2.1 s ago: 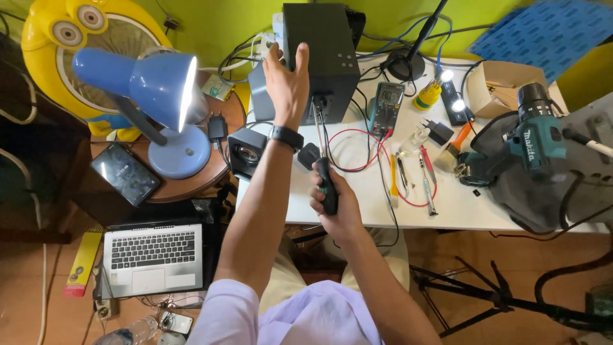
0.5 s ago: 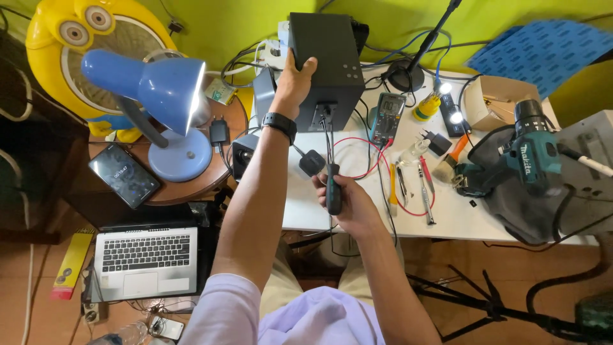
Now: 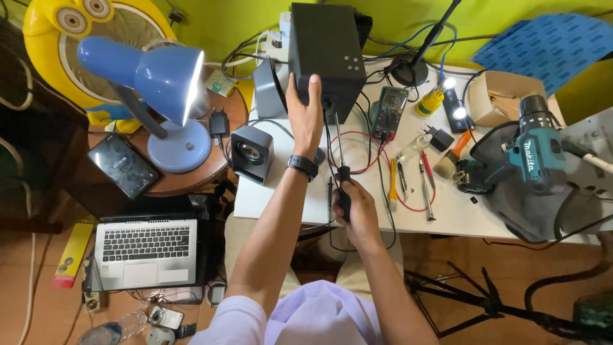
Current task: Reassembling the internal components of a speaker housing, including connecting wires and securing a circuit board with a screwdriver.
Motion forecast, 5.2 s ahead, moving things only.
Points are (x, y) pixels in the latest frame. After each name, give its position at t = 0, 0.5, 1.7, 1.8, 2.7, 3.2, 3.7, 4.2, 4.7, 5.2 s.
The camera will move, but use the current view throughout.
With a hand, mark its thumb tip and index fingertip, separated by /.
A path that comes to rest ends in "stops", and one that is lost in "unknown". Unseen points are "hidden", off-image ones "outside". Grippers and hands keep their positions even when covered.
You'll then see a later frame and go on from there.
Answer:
screwdriver with dark green handle: (344, 177) (346, 171) (347, 165) (346, 164) (342, 166) (345, 170) (346, 170) (349, 169) (350, 168) (345, 168)
left hand: (314, 73)/(291, 75) (314, 103)/(290, 93) (319, 58)/(291, 51) (319, 58)/(292, 51) (317, 60)/(290, 50) (320, 88)/(288, 76) (334, 136)/(327, 137) (327, 140)/(328, 147) stops
right hand: (344, 184)/(335, 180) (345, 177)/(336, 173) (358, 168)/(337, 161) (354, 167)/(336, 161) (353, 176)/(334, 168) (348, 189)/(344, 176) (359, 182)/(344, 181) (358, 177)/(356, 165) (356, 175)/(357, 164) (341, 183)/(349, 169)

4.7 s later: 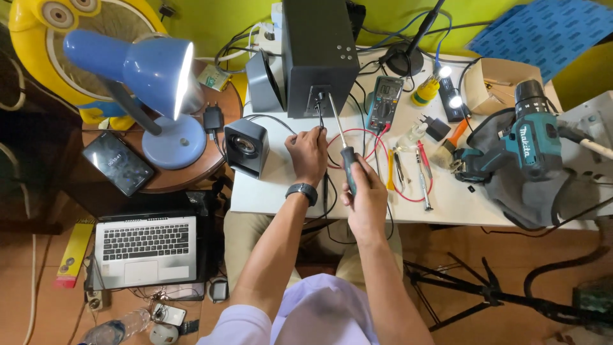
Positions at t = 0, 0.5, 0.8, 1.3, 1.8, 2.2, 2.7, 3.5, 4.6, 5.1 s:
screwdriver with dark green handle: (348, 157) (343, 158) (341, 160) (338, 159) (339, 158) (339, 161) (342, 159) (337, 162) (363, 173) (394, 185)
left hand: (324, 130)/(324, 139) (326, 130)/(325, 136) (332, 133)/(321, 117) (344, 129)/(341, 131) (333, 125)/(341, 119) (337, 123)/(338, 122) (338, 120)/(338, 114) (332, 118)/(333, 112) (328, 94)/(333, 95) (374, 153)/(371, 151)
right hand: (353, 164)/(355, 154) (338, 172)/(347, 159) (352, 175)/(339, 171) (334, 176)/(343, 169) (357, 179)/(337, 182) (330, 186)/(348, 168) (356, 178)/(344, 174) (351, 180)/(345, 166) (366, 201)/(370, 180) (389, 211)/(398, 191)

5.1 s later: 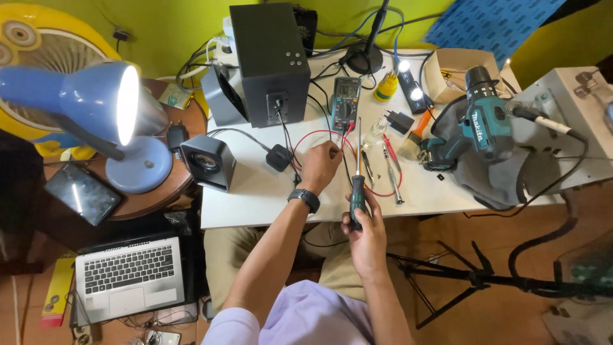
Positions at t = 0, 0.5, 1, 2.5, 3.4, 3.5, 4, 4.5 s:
screwdriver with dark green handle: (358, 184) (377, 187) (347, 183) (276, 169) (268, 165) (267, 166) (278, 164) (273, 163)
left hand: (341, 154)/(339, 153) (359, 147)/(360, 144) (337, 138)/(346, 136) (269, 119)/(260, 103) (267, 116)/(268, 117) (271, 125)/(263, 122) (273, 124)/(273, 130) (275, 129)/(270, 129)
right hand: (356, 210)/(364, 190) (375, 215)/(385, 195) (350, 209)/(355, 188) (283, 189)/(281, 172) (270, 208)/(281, 182) (266, 206)/(276, 185) (297, 199)/(284, 189) (274, 204)/(291, 192)

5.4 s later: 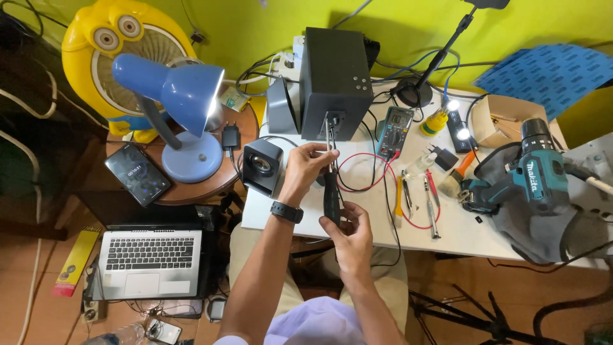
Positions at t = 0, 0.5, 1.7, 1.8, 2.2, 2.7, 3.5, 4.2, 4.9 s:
screwdriver with dark green handle: (330, 180) (327, 181) (325, 181) (325, 181) (325, 182) (329, 181) (334, 181) (334, 181) (377, 228)
left hand: (338, 152)/(333, 152) (331, 149)/(331, 152) (327, 147)/(332, 149) (326, 147)/(330, 148) (333, 153)/(331, 150) (328, 152)/(335, 151) (334, 141)/(331, 140) (329, 126)/(323, 121) (363, 148)/(363, 152)
right hand: (323, 220)/(343, 205) (331, 221)/(332, 205) (339, 207)/(329, 195) (340, 215)/(325, 205) (315, 218)/(330, 204) (341, 210)/(328, 203) (348, 206)/(334, 191) (334, 211)/(345, 183) (372, 256)/(383, 235)

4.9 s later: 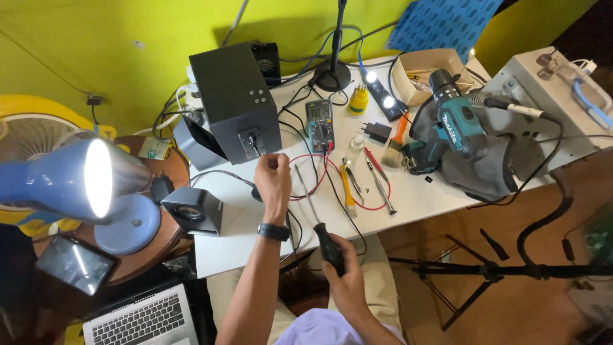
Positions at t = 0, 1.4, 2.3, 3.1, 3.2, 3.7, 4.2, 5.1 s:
screwdriver with dark green handle: (322, 232) (285, 201) (283, 202) (282, 201) (279, 201) (283, 199) stops
left hand: (282, 158)/(285, 161) (271, 169)/(264, 159) (269, 170)/(263, 164) (271, 172)/(269, 171) (274, 174)/(267, 173) (276, 171)/(272, 170) (270, 169)/(275, 169) (279, 175)/(274, 167)
right hand: (325, 262)/(330, 236) (297, 224)/(293, 207) (297, 220)/(286, 203) (285, 218)/(284, 204) (278, 219)/(284, 196) (305, 206)/(300, 232) (300, 216)/(276, 216) (285, 217)/(286, 209)

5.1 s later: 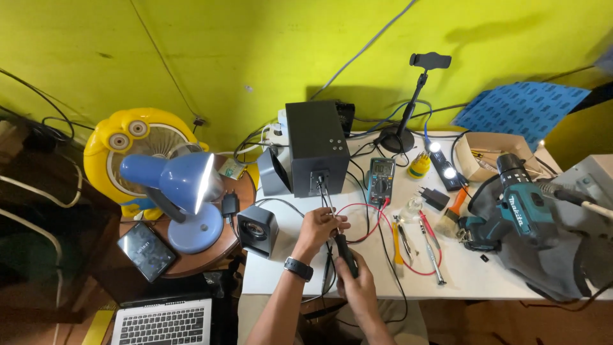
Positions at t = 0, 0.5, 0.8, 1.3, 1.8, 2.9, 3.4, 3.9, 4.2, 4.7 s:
left hand: (340, 217)/(334, 209) (339, 220)/(332, 225) (337, 216)/(338, 216) (336, 216)/(338, 222) (335, 210)/(339, 215) (340, 216)/(343, 224) (346, 217)/(345, 224) (345, 213)/(344, 217) stops
right hand: (339, 258)/(339, 251) (338, 257)/(341, 252) (351, 272)/(325, 266) (342, 263)/(338, 265) (340, 263)/(342, 258) (336, 266)/(351, 250) (344, 264)/(346, 250) (348, 262)/(344, 248) (350, 263)/(344, 250) (355, 261)/(344, 250)

